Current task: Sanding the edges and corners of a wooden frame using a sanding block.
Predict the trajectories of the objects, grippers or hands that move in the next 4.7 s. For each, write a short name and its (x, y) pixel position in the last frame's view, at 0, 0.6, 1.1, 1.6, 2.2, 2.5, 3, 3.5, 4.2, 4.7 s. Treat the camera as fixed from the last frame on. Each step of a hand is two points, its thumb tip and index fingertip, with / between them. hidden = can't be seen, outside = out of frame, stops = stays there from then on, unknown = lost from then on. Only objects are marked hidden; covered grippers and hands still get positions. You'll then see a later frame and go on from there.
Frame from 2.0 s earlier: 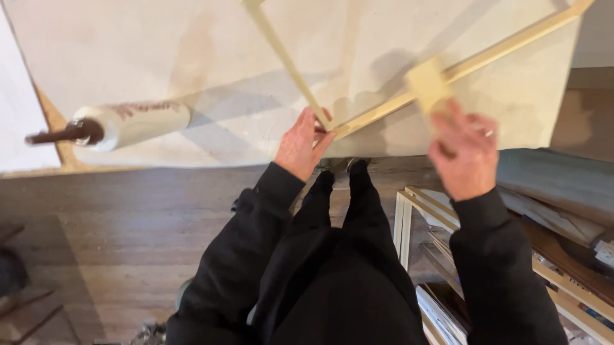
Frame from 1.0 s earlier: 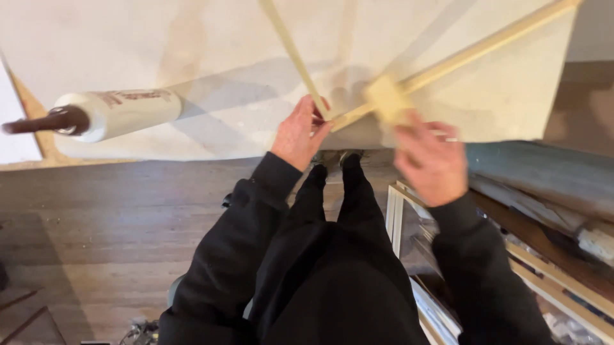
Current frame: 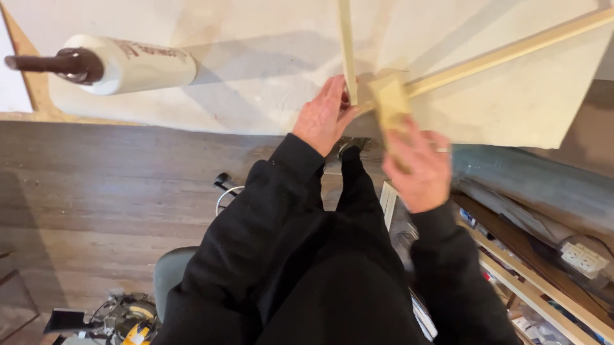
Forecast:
light wooden frame: (460, 70) (454, 75) (451, 74) (456, 75) (459, 73) (457, 73) (455, 75) (455, 72) (467, 66) (482, 60)
yellow sanding block: (392, 110) (378, 112) (395, 98) (384, 111) (378, 112) (374, 112) (377, 112) (386, 99) (519, 97) (531, 173)
left hand: (356, 109)/(351, 80) (358, 107)/(350, 75) (357, 108)/(343, 56) (358, 109)/(344, 57) (359, 107)/(346, 57) (357, 107)/(343, 57) (358, 108)/(345, 59) (358, 108)/(345, 58) (356, 110)/(348, 54) (363, 112)/(364, 89)
right hand: (396, 147)/(395, 127) (379, 148)/(381, 127) (378, 141)/(380, 123) (381, 148)/(379, 132) (375, 150)/(375, 134) (373, 149)/(375, 131) (365, 149)/(368, 131) (372, 145)/(375, 125) (485, 140)/(502, 115) (518, 188)/(535, 179)

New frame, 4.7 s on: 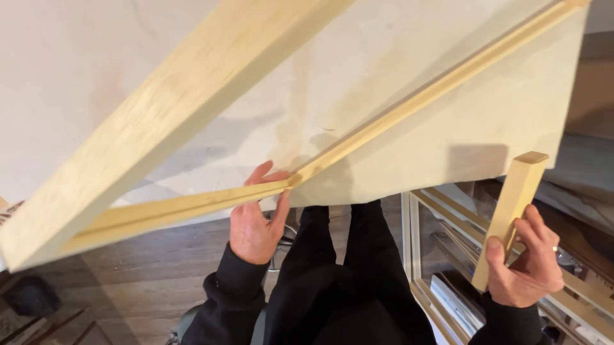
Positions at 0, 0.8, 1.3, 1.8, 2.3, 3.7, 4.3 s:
light wooden frame: (403, 107) (432, 147) hidden hidden (585, 273) (553, 223) (553, 239)
yellow sanding block: (510, 216) (587, 209) (422, 169) (361, 114) (378, 141) (398, 147) (383, 157)
left hand: (285, 194)/(275, 174) (205, 277)/(184, 229) unknown
right hand: (497, 238)/(518, 222) (556, 250)/(600, 225) (423, 220)/(425, 198) (373, 195)/(380, 173) (387, 191)/(379, 166) (402, 198)/(397, 168) (384, 203)/(388, 171)

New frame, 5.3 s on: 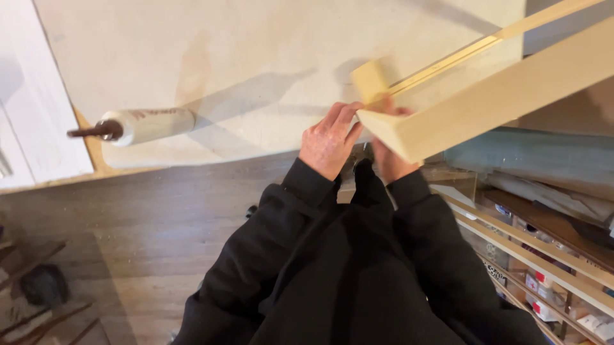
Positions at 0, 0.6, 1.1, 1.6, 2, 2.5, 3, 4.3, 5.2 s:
light wooden frame: (489, 103) (488, 105) (488, 104) (450, 67) (489, 99) (471, 90) (441, 85) (438, 99) (425, 100)
yellow sanding block: (372, 86) (383, 86) (384, 99) (375, 72) (379, 97) (450, 51) (420, 63) (455, 44) (450, 49)
left hand: (360, 123)/(358, 108) (360, 125)/(357, 108) (358, 128)/(360, 108) (355, 127)/(356, 116) (370, 126)/(365, 110) (362, 132)/(354, 116) (338, 131)/(345, 118) (334, 143)/(341, 128) (347, 143)/(341, 125)
right hand: (384, 130)/(387, 105) (387, 137)/(388, 114) (385, 134)/(393, 109) (400, 134)/(397, 116) (408, 120)/(414, 107) (442, 117)/(438, 104) (442, 122)/(445, 114) (467, 100)/(473, 84) (466, 103)/(470, 89)

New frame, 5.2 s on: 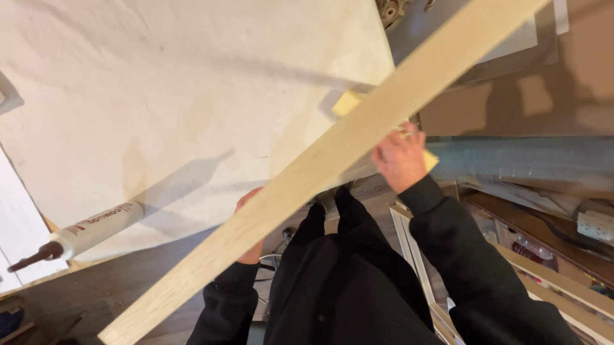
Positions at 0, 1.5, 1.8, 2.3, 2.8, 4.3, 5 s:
light wooden frame: (331, 155) (311, 145) (309, 151) (310, 148) (310, 145) (312, 144) (315, 143)
yellow sanding block: (348, 104) (340, 88) (355, 109) (365, 96) (372, 94) (378, 98) (359, 104)
left hand: (265, 207)/(260, 190) (264, 207)/(253, 190) (259, 190)/(254, 180) (238, 169)/(233, 159) (236, 162)/(230, 151) stops
right hand: (374, 148)/(374, 135) (376, 138)/(371, 127) (381, 137)/(370, 118) (383, 134)/(370, 115) (383, 131)/(367, 111) (393, 133)/(379, 114) (382, 135)/(370, 115)

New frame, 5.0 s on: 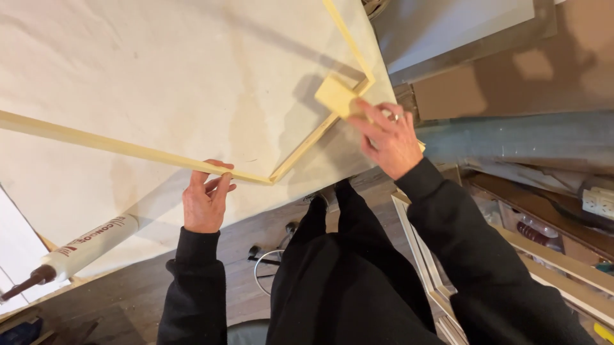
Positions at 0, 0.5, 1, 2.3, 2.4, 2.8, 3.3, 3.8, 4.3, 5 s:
light wooden frame: (305, 147) (302, 148) (298, 150) (278, 163) (284, 158) (276, 165) (270, 170) (281, 158) (300, 139) (299, 138)
yellow sanding block: (347, 103) (363, 94) (348, 111) (327, 136) (334, 115) (305, 126) (308, 145) (325, 127) (290, 164) (296, 158)
left hand: (228, 175)/(222, 164) (228, 174)/(221, 162) (228, 175)/(221, 164) (229, 165)/(220, 156) (228, 166)/(220, 157) (230, 163)/(222, 155) (231, 162)/(222, 153) (232, 162)/(222, 153) (236, 161)/(226, 152) (237, 159)/(226, 151)
right hand: (374, 133)/(359, 114) (378, 127)/(361, 112) (366, 148)/(347, 131) (340, 172)/(324, 155) (343, 160)/(329, 140) (330, 163)/(316, 146) (327, 177)/(311, 159) (332, 168)/(315, 149) (312, 188)/(298, 174) (305, 192)/(293, 181)

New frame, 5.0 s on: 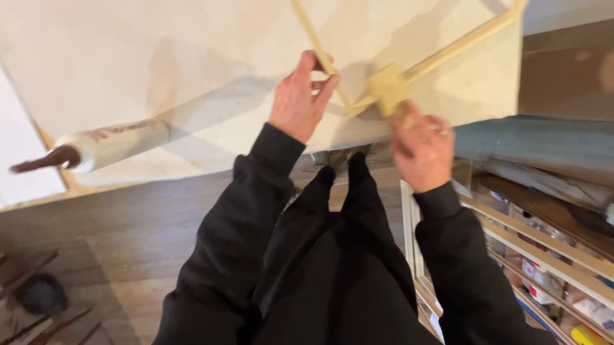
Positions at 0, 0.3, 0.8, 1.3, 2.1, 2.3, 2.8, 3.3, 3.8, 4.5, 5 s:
light wooden frame: (430, 63) (430, 66) (429, 64) (437, 59) (432, 64) (388, 90) (397, 88) (395, 96) (393, 59) (510, 39) (457, 99)
yellow sanding block: (392, 96) (387, 102) (369, 101) (395, 94) (375, 110) (419, 78) (528, 127) (499, 158) (519, 131) (343, 70) (357, 93)
left hand: (337, 76)/(325, 63) (338, 77)/(326, 64) (341, 77)/(328, 63) (339, 77)/(326, 63) (340, 77)/(329, 64) (336, 78)/(326, 67) (341, 87)/(335, 70) (343, 105)/(341, 87) (426, 22)/outside (465, 106)/(464, 55) (312, 182)/(280, 100)
right hand: (387, 139)/(383, 122) (380, 144)/(377, 123) (377, 142)/(375, 119) (385, 140)/(384, 119) (383, 145)/(381, 124) (408, 129)/(406, 105) (507, 151)/(527, 132) (486, 180)/(503, 163) (499, 165)/(527, 142) (363, 138)/(360, 118) (364, 132)/(354, 109)

